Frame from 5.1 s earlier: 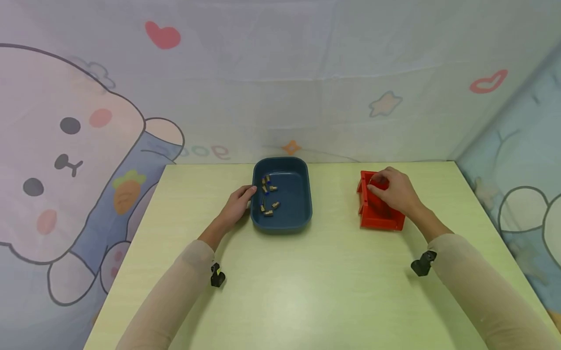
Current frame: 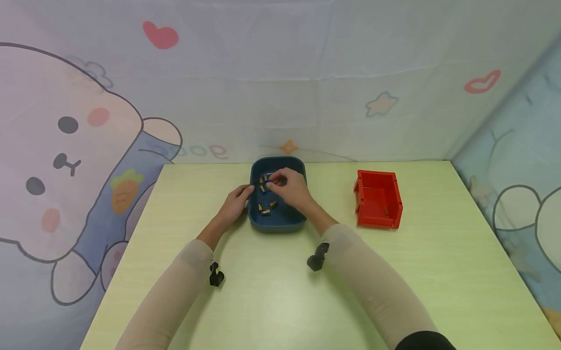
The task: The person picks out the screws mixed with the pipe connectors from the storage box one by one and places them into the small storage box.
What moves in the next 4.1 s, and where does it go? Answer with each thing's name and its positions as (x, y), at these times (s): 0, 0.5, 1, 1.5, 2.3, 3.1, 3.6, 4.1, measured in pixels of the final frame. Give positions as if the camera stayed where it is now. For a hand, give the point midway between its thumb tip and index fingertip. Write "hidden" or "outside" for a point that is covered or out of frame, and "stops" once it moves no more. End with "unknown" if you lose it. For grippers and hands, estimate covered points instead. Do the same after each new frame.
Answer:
right hand: (268, 182) (265, 184) (261, 186) (259, 192) (261, 197) (262, 200) stops

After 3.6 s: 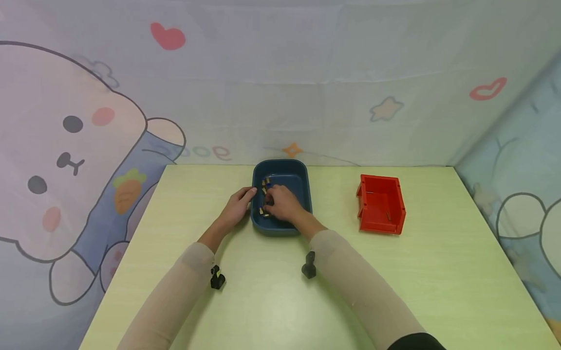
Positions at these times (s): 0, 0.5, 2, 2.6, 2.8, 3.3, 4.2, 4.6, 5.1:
right hand: (265, 203) (266, 203) (267, 204) (268, 203) (268, 202) (266, 202) (273, 193) (279, 193) (287, 194)

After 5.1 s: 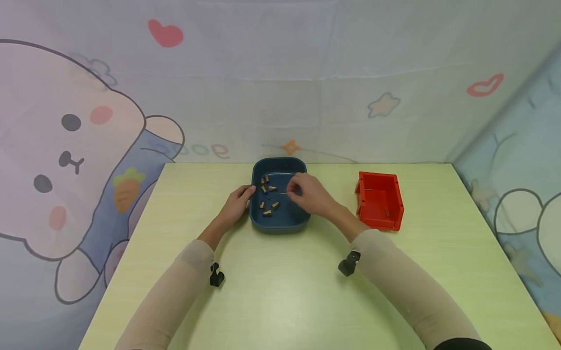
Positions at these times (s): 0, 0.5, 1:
small thin metal screw: (283, 193) (288, 191) (301, 187)
right hand: (286, 192) (291, 191) (303, 187)

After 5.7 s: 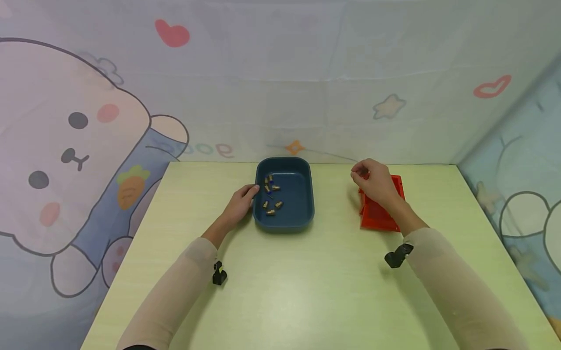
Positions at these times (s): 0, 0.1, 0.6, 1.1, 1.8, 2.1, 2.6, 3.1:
right hand: (347, 173) (344, 172) (331, 171) (316, 174) (301, 177) (296, 177) (287, 178) (281, 178)

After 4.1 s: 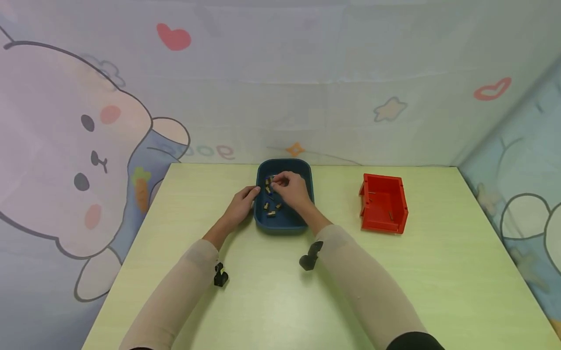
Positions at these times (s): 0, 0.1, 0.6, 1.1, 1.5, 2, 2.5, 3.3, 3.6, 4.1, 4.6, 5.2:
right hand: (271, 182) (271, 183) (268, 187) (269, 192) (271, 195) (273, 197) (273, 198) (273, 197) (272, 196) (273, 195) (274, 193) (285, 184)

